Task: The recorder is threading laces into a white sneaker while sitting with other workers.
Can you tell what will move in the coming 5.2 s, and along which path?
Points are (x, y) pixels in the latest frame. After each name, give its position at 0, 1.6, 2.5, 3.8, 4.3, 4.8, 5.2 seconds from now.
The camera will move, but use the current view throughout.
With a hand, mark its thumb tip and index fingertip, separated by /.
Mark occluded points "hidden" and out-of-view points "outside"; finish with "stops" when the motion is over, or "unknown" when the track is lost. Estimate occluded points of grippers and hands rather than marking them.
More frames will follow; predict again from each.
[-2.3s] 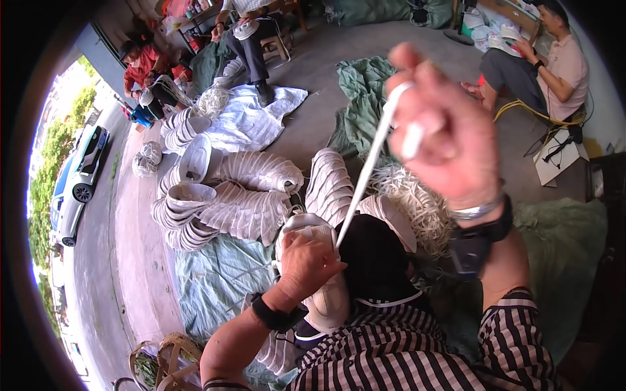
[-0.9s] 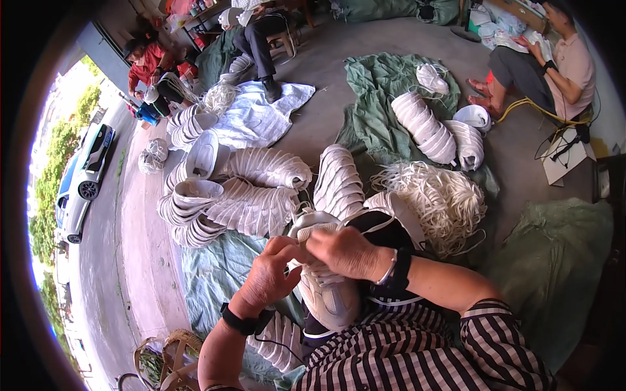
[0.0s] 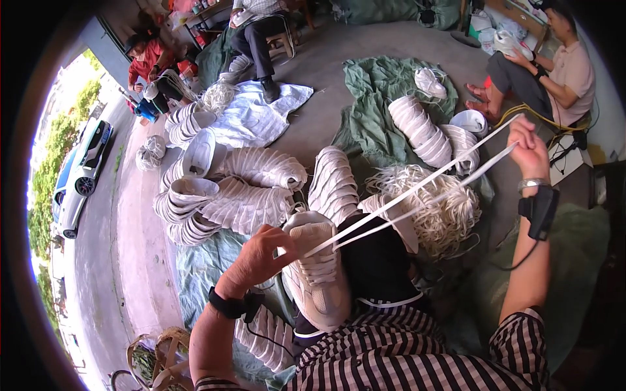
white sneaker upper: (316, 271) (317, 266) (315, 268) (317, 268) (312, 271) (305, 307) (318, 287)
white shoelace: (411, 200) (327, 259) (321, 261) (322, 261) (313, 258) (234, 237) (295, 253)
left hand: (295, 257)/(293, 251) (313, 263)/(306, 252) (285, 262)/(289, 267) (307, 259)/(312, 240) (290, 213)/(287, 217) (210, 244)/(237, 244) (277, 258)/(290, 263)
right hand: (522, 117)/(522, 114) (350, 239)/(348, 237) (345, 244)/(343, 241) (336, 244)/(334, 239) (297, 227)/(300, 222) (230, 267)/(241, 270) (296, 247)/(298, 256)

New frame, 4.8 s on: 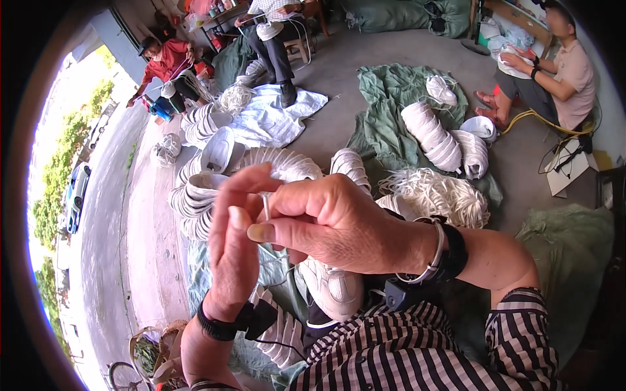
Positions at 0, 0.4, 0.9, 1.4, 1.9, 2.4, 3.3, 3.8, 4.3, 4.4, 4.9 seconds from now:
white sneaker upper: (330, 279) (339, 265) (332, 256) stops
white shoelace: (267, 210) (320, 232) (329, 238) (326, 244) (330, 247) (330, 248) (337, 246) (349, 238) (328, 249) (329, 249) (334, 249)
left hand: (243, 215)/(267, 219) (301, 238)/(311, 246) (216, 234)/(222, 233) (210, 234)/(216, 229) (299, 248)/(303, 251) (291, 244)/(296, 242) (310, 247)/(312, 253) (311, 244)/(313, 251) (312, 244)/(313, 251) (312, 244)/(310, 248) (315, 235)/(317, 242)
right hand: (263, 235)/(271, 241) (324, 221)/(324, 232) (387, 199)/(390, 207) (361, 234)/(364, 233) (356, 235)/(358, 234) (356, 232)/(347, 227) (363, 233)/(360, 229) (355, 159)/(356, 165) (327, 237)/(323, 236) stops

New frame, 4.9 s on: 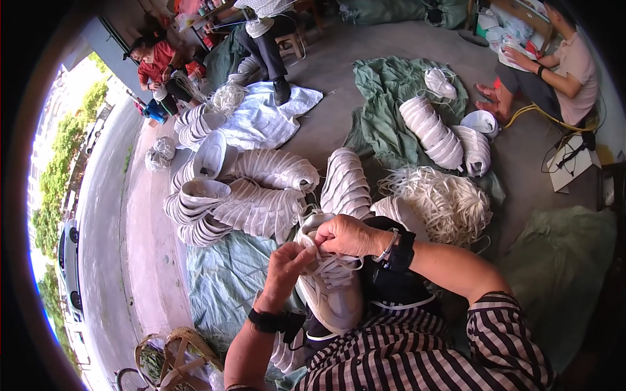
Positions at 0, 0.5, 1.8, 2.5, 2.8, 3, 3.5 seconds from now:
white sneaker upper: (329, 274) (327, 271) (322, 277) (322, 278) (291, 286) (222, 339) (204, 303)
white shoelace: (331, 262) (332, 258) (321, 265) (326, 264) (318, 295) hidden hidden
left hand: (310, 249)/(312, 256) (292, 257)/(303, 265) (295, 237)/(303, 238) (287, 224)/(308, 228) (220, 246)/(266, 248) (209, 348)/(236, 327) (235, 316)/(228, 310)
right hand: (320, 250)/(319, 248) (361, 223)/(364, 218) (347, 232)/(355, 223) (315, 227)/(309, 238) (277, 260)/(261, 229) (239, 321)/(179, 310) (367, 248)/(347, 228)

